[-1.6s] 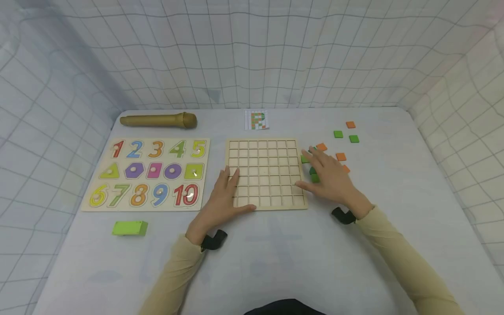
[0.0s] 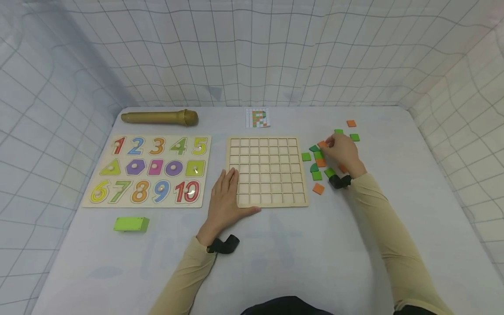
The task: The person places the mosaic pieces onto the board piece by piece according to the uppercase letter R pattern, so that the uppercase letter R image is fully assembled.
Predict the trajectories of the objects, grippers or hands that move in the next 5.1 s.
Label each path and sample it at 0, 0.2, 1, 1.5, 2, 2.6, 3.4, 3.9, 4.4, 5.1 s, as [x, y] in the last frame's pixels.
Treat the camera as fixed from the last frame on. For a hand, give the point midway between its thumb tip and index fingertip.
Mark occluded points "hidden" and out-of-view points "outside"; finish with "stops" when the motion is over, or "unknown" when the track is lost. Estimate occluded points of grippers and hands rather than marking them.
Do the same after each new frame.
orange square tile: [322, 144] [324, 144] [322, 143] [300, 135] [265, 142] [255, 149] stops
right hand: [317, 147] [318, 147] [316, 144] [293, 136] [256, 144] [246, 149] [247, 150] [248, 152] [285, 118] [328, 112]

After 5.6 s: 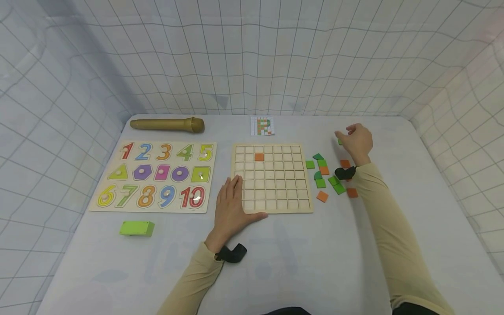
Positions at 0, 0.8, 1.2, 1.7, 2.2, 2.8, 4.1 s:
green square tile: [341, 142] [341, 141] [340, 140] [310, 139] [270, 154] [260, 165] [260, 165]
right hand: [334, 132] [335, 142] [333, 142] [303, 141] [264, 153] [253, 162] [256, 156]

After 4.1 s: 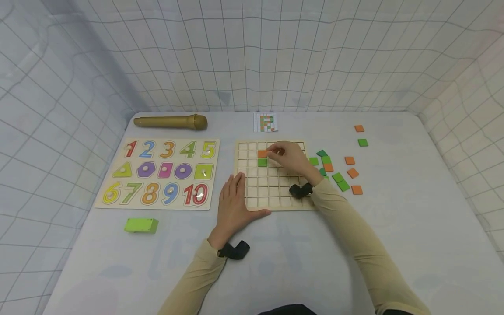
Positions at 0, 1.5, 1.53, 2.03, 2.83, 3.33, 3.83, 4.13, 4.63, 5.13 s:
orange square tile: [350, 160] [350, 160] [350, 160] [349, 161] [341, 153] [295, 157] [266, 168] [263, 171] stops
right hand: [259, 153] [344, 151] [344, 152] [343, 162] [333, 154] [288, 159] [258, 169] stops

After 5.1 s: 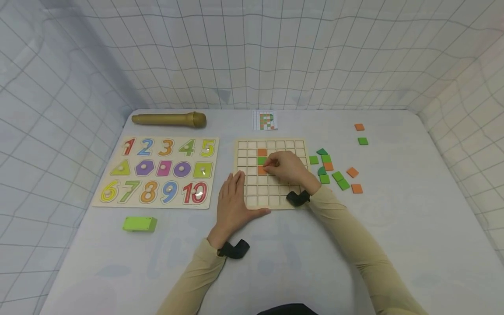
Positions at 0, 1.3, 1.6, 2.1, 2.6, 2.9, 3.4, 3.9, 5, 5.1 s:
green square tile: [363, 141] [363, 141] [363, 141] [363, 141] [362, 141] [360, 140] [329, 143] [282, 161] [263, 180] [263, 180]
right hand: [256, 169] [335, 115] [351, 120] [356, 135] [354, 142] [352, 142] [323, 144] [275, 161] [256, 177] [256, 177]

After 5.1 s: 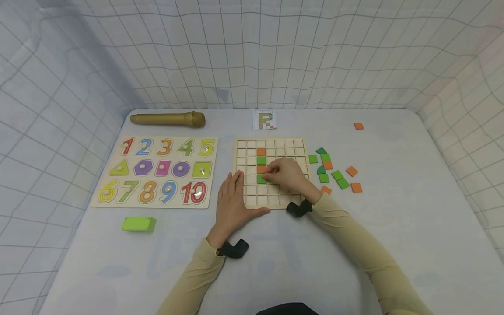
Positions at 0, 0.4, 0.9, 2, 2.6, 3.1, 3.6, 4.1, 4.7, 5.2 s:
orange square tile: [359, 126] [359, 126] [359, 126] hidden [357, 126] [355, 127] [335, 127] [283, 164] [263, 185] [262, 190]
right hand: [255, 177] [256, 178] [259, 171] [347, 111] [352, 125] [349, 129] [328, 131] [277, 166] [257, 186] [255, 188]

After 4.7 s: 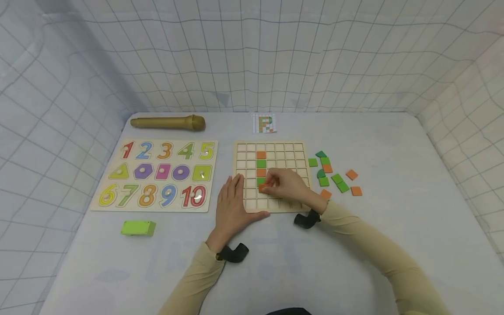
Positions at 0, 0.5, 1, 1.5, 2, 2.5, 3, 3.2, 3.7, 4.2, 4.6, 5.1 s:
green square tile: [325, 161] [325, 161] [325, 161] [325, 161] [325, 161] [324, 161] [323, 161] [324, 161] [327, 160] [322, 158] [287, 175] [263, 200]
right hand: [257, 189] [255, 190] [255, 192] [259, 186] [292, 151] [313, 147] [318, 159] [319, 161] [320, 161] [314, 158] [281, 176] [256, 200]

